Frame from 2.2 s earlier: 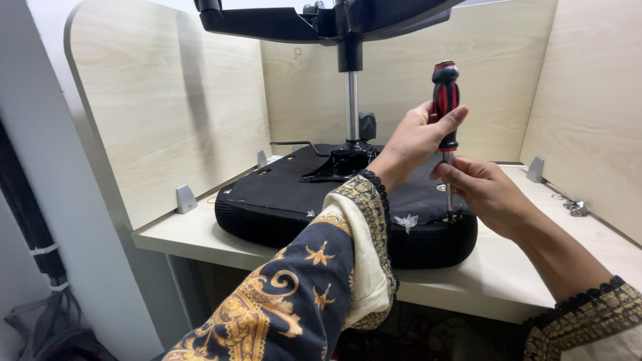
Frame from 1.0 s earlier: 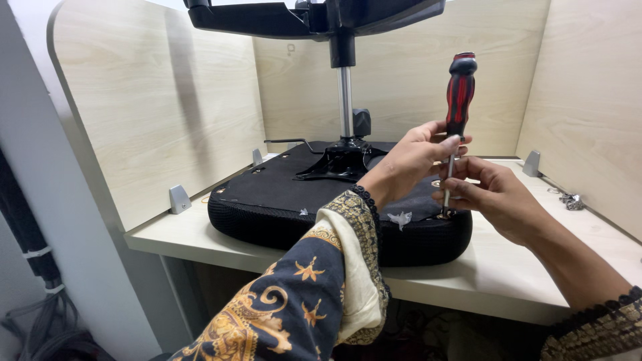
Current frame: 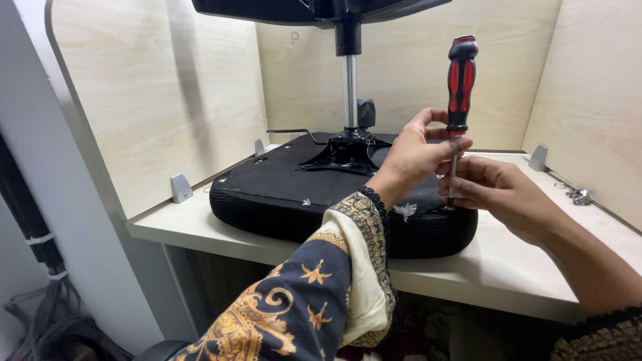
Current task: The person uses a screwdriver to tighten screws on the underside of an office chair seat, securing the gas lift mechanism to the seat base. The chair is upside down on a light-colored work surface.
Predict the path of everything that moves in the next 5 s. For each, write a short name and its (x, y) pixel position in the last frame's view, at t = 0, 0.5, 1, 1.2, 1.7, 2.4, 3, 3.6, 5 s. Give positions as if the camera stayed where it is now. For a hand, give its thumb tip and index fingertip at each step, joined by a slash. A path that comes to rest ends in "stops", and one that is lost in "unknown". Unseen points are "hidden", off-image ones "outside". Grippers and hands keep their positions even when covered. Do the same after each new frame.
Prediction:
red and black screwdriver: (457, 121) (444, 122) (459, 119) (464, 117) (449, 118) (466, 116) (455, 118) stops
left hand: (467, 142)/(455, 122) (460, 121)/(464, 114) (465, 120)/(471, 122) (471, 123)/(468, 117) (473, 115)/(470, 103) (471, 119)/(475, 120) (475, 125)/(458, 117) (470, 128)/(465, 121) (471, 123)/(462, 113)

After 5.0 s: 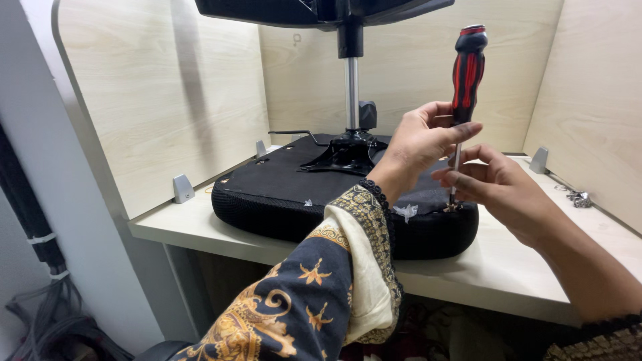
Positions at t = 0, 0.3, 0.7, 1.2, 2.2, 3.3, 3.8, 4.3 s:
red and black screwdriver: (462, 116) (450, 115) (455, 118) (445, 120) (443, 120) (438, 124) (434, 125) (440, 122)
left hand: (476, 124)/(467, 113) (477, 112)/(473, 116) (472, 107)/(473, 113) (473, 104)/(456, 100) (460, 75)/(438, 65) (448, 71)/(426, 78) (420, 67)/(419, 72) (470, 80)/(439, 97)
right hand: (454, 174)/(449, 165) (454, 176)/(444, 167) (446, 175)/(451, 170) (451, 218)/(455, 195) (464, 206)/(451, 209) (459, 211)/(455, 214) stops

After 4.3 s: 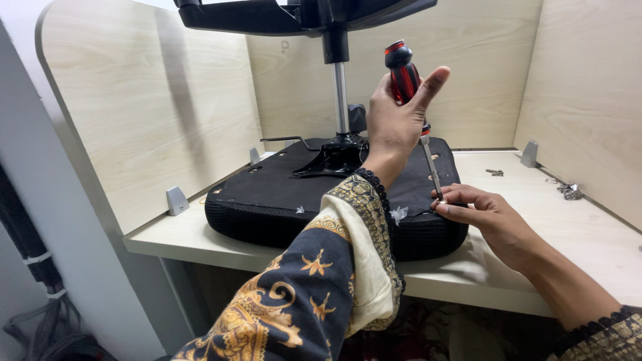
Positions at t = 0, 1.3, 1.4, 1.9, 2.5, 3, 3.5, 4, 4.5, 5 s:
red and black screwdriver: (420, 121) (432, 116) (434, 115) (435, 117) (434, 115) (449, 114) (434, 115) (445, 115) (447, 116) (432, 120)
left hand: (446, 78)/(418, 96) (446, 114)/(441, 105) (452, 121)/(439, 104) (443, 147)/(431, 102) (453, 145)/(445, 137) (454, 155)/(455, 145) (455, 155)/(452, 153) (457, 166)/(447, 160) (463, 166)/(449, 148) (447, 166)/(441, 154)

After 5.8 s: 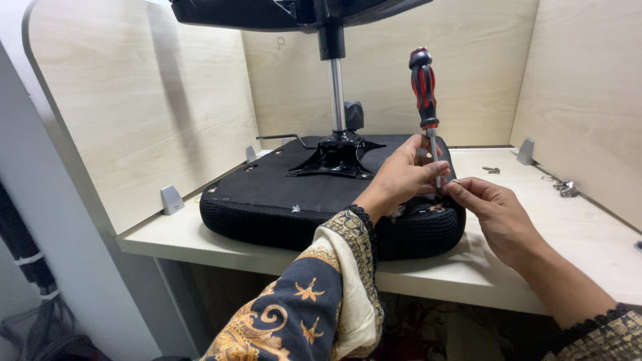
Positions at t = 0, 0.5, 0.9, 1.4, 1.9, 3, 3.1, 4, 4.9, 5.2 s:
red and black screwdriver: (429, 119) (427, 108) (437, 118) (441, 133) (444, 135) (461, 118) (458, 118) (449, 117) (454, 113) (454, 111)
small metal screw: (452, 183) (449, 150) (448, 152) (451, 162) hidden hidden hidden hidden hidden hidden
left hand: (443, 161)/(440, 151) (439, 144)/(435, 138) (439, 144)/(436, 145) (434, 143)/(437, 150) (442, 146)/(445, 154) (438, 151)/(455, 141) (437, 153)/(451, 142) (441, 162)/(446, 146) (440, 166)/(446, 155) (438, 153)/(447, 151)
right hand: (454, 187)/(441, 194) (447, 152)/(439, 160) (448, 154)/(441, 157) (453, 166)/(459, 167) (450, 171)/(459, 169) (452, 134)/(443, 143) (448, 132)/(440, 142) (445, 136)/(437, 135) (451, 135)/(443, 130) (447, 136)/(444, 134)

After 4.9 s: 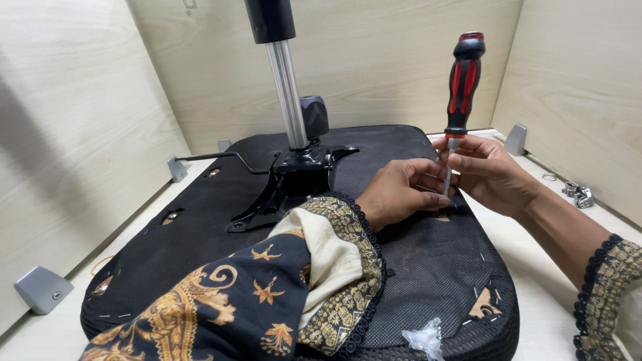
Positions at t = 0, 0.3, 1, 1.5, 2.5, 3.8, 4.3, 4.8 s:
red and black screwdriver: (456, 125) (457, 124) (451, 129) (445, 127) (441, 123) (440, 127) (435, 129) (439, 119)
left hand: (443, 202)/(447, 183) (440, 187)/(449, 178) (450, 100)/(465, 89) (456, 98)/(442, 84) (469, 107)/(448, 95) (443, 71)/(461, 64) (425, 31)/(457, 22) (437, 22)/(455, 35)
right hand: (455, 158)/(440, 147) (451, 161)/(444, 155) (449, 164)/(444, 164) (447, 158)/(436, 159) (442, 165)/(429, 166) (453, 126)/(423, 150) (449, 131)/(428, 159) (446, 104)/(421, 128)

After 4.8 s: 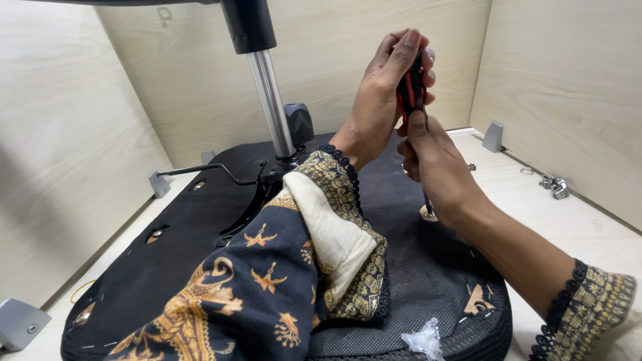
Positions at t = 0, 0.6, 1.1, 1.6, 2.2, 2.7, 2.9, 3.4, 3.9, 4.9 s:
red and black screwdriver: (416, 125) (415, 127) (414, 126) (416, 128) (412, 124) (427, 131) (429, 132) (427, 119) (425, 131) (419, 133)
small metal screw: (430, 215) (423, 204) (422, 210) (429, 213) (425, 209) (423, 214) (414, 215) (426, 206) (427, 218) (426, 215)
left hand: (407, 34)/(426, 45) (413, 36)/(426, 39) (409, 52)/(426, 52) (412, 50)/(420, 52) (422, 54)/(401, 50) (459, 62)/(427, 56) (466, 65)/(432, 47) (449, 67)/(444, 64) (438, 78)/(441, 78) (425, 105)/(429, 78)
right hand: (422, 111)/(399, 135) (435, 95)/(410, 136) (407, 106)/(395, 119) (405, 107)/(405, 128) (397, 130)/(391, 117) (428, 121)/(440, 133) (436, 119)/(446, 140) (424, 121)/(414, 129) (434, 110)/(415, 144) (437, 127)/(407, 126)

